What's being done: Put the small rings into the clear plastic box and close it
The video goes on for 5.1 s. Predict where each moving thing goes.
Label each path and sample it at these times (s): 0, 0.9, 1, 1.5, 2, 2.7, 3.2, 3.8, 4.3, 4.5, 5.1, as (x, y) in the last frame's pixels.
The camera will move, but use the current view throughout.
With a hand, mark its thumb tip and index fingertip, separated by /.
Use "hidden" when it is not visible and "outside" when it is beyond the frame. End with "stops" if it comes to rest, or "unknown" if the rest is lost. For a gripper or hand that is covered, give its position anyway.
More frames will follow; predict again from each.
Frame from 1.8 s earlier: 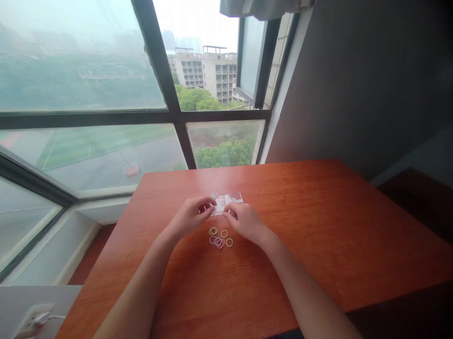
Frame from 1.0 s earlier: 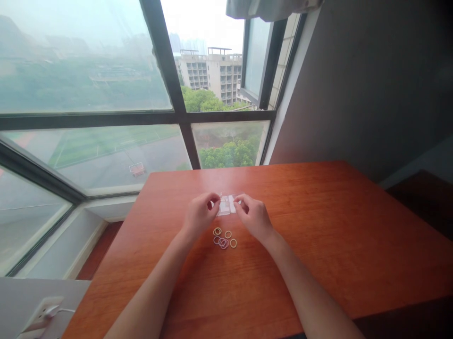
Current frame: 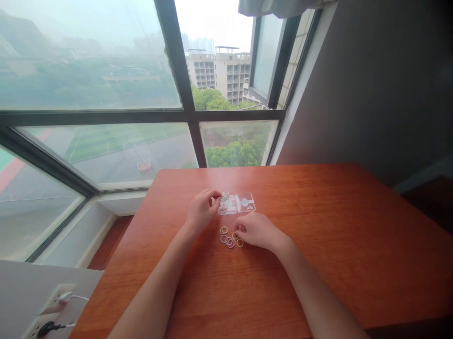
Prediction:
small yellow ring: (235, 235) (239, 208) (239, 208) (227, 199) hidden hidden hidden hidden hidden hidden hidden
small yellow ring: (224, 229) (224, 229) (224, 229) (224, 229) (224, 229) (230, 226) (234, 216) (237, 207) (227, 199) hidden hidden
small yellow ring: (223, 231) (223, 231) (223, 231) (223, 231) (223, 231) (230, 228) stops
left hand: (219, 200)/(222, 200) (238, 211)/(239, 214) (237, 212)/(239, 214) (226, 202)/(227, 203) (222, 198)/(226, 193) (217, 199)/(221, 198) (222, 201)/(225, 200) (234, 211)/(236, 211) (226, 201)/(226, 203) (226, 197)/(227, 196) (216, 197)/(219, 193)
right hand: (240, 232)/(236, 234) (242, 210)/(240, 211) (242, 210)/(240, 210) (243, 210)/(241, 211) (240, 215)/(238, 214) (233, 230)/(232, 232) (237, 218)/(236, 220) (240, 210)/(239, 210) (241, 214)/(240, 215) (238, 222)/(237, 224) (235, 228)/(233, 229)

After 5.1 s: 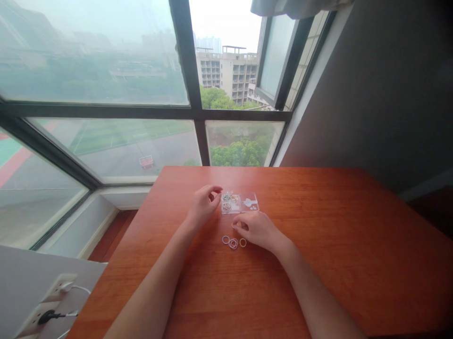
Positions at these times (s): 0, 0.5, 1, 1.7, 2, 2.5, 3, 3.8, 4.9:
small yellow ring: (234, 224) (236, 224) (241, 206) (233, 197) hidden hidden hidden hidden hidden
small yellow ring: (243, 242) (243, 242) (243, 242) (243, 242) (243, 242) (243, 242) (242, 234) (240, 206) (234, 194)
left hand: (220, 195)/(223, 192) (221, 199)/(224, 197) (233, 209)/(241, 207) (230, 198)/(233, 198) (230, 199)/(234, 193) (223, 198)/(228, 196) (225, 202)/(229, 200) (239, 210)/(241, 212) (232, 195)/(232, 197)
right hand: (238, 227)/(235, 228) (241, 228)/(238, 229) (243, 212)/(242, 212) (244, 211)/(242, 212) (243, 214)/(241, 215) (247, 222)/(244, 225) (246, 231)/(245, 235) (246, 210)/(244, 210) (245, 211)/(243, 212)

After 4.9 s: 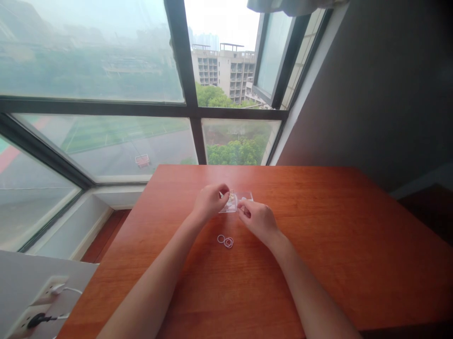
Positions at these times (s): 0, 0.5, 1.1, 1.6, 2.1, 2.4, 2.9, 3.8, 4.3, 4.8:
small lilac ring: (221, 238) (221, 238) (221, 238) (221, 238) (221, 238) (221, 238) (221, 238) (234, 217) (240, 205) (234, 202)
small lilac ring: (228, 242) (228, 242) (231, 236) (236, 220) (238, 206) (233, 201) (227, 197) hidden hidden hidden
small pink ring: (229, 244) (229, 244) (231, 239) (233, 227) stops
small pink ring: (230, 242) (230, 242) (232, 238) (233, 228) stops
left hand: (228, 195)/(228, 196) (221, 194)/(223, 193) (217, 198)/(220, 198) (218, 199)/(221, 199) (235, 207)/(238, 209) (230, 205)/(233, 207) (224, 200)/(227, 202) (212, 197)/(222, 196) (238, 207)/(240, 209) (232, 204)/(234, 207)
right hand: (241, 210)/(238, 211) (240, 212)/(238, 212) (234, 236)/(233, 237) (238, 220)/(236, 223) (242, 206)/(243, 208) (242, 207)/(242, 207) (242, 209)/(240, 210) (236, 217)/(236, 217) (242, 207)/(242, 206) (242, 208)/(241, 207)

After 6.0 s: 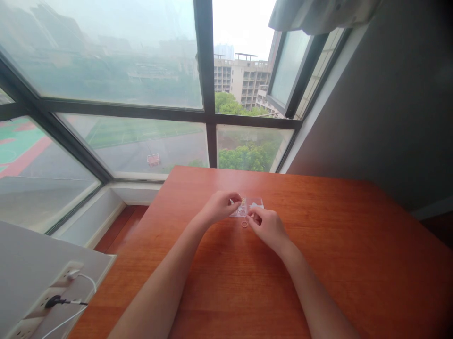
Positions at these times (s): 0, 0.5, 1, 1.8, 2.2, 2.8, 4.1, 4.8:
small pink ring: (247, 218) (250, 209) (243, 201) hidden hidden hidden hidden hidden
small pink ring: (244, 223) (244, 223) (244, 223) (244, 226) (245, 222) (250, 210) (245, 206) hidden
left hand: (239, 204)/(241, 206) (248, 211)/(249, 213) (241, 204)/(242, 206) (239, 202)/(240, 203) (239, 203)/(241, 204) (248, 210)/(249, 212) (239, 210)/(245, 211) (235, 201)/(234, 192)
right hand: (249, 218)/(248, 219) (254, 212)/(253, 212) (254, 211)/(253, 210) (247, 226)/(248, 228) (248, 221)/(248, 222) (253, 211)/(252, 212) (253, 211)/(251, 210) (265, 208)/(261, 205)

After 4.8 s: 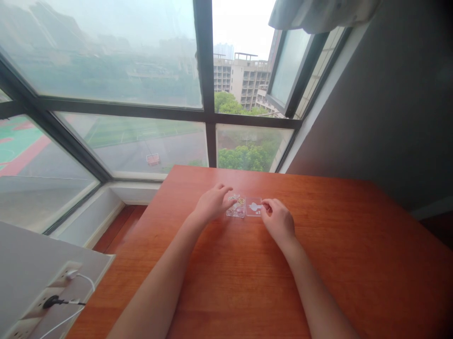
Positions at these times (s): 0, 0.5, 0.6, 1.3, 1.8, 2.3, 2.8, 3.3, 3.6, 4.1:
left hand: (235, 201)/(233, 191) (233, 218)/(233, 196) (234, 218)/(233, 196) (241, 218)/(236, 199) (241, 217)/(237, 200) (243, 218)/(239, 202) (244, 218)/(241, 201) (242, 221)/(241, 201) (240, 224)/(242, 200) (242, 224)/(242, 204)
right hand: (265, 208)/(261, 205) (260, 212)/(261, 204) (261, 212)/(261, 202) (252, 213)/(258, 193) (249, 214)/(247, 204) (250, 216)/(246, 204) (249, 215)/(246, 203) (247, 219)/(249, 199) (245, 222)/(247, 201) (248, 223)/(245, 203)

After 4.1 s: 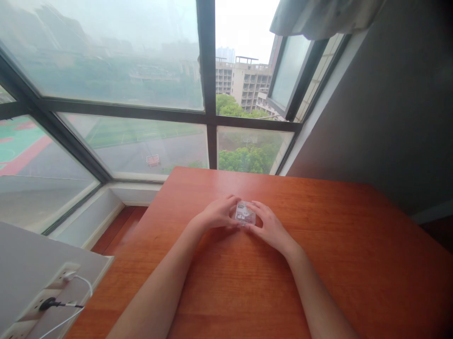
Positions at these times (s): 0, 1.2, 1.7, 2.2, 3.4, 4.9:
clear plastic box with hinged lid: (246, 214) (245, 213) (245, 213) (246, 209) (276, 197) (293, 202)
left hand: (242, 227)/(243, 206) (242, 226)/(244, 205) (243, 227)/(241, 209) (245, 223)/(240, 206) (244, 212)/(238, 210) (241, 208)/(239, 206)
right hand: (249, 225)/(245, 205) (247, 225)/(245, 207) (247, 225)/(245, 206) (252, 220)/(248, 206) (271, 205)/(281, 204) (289, 208)/(297, 206)

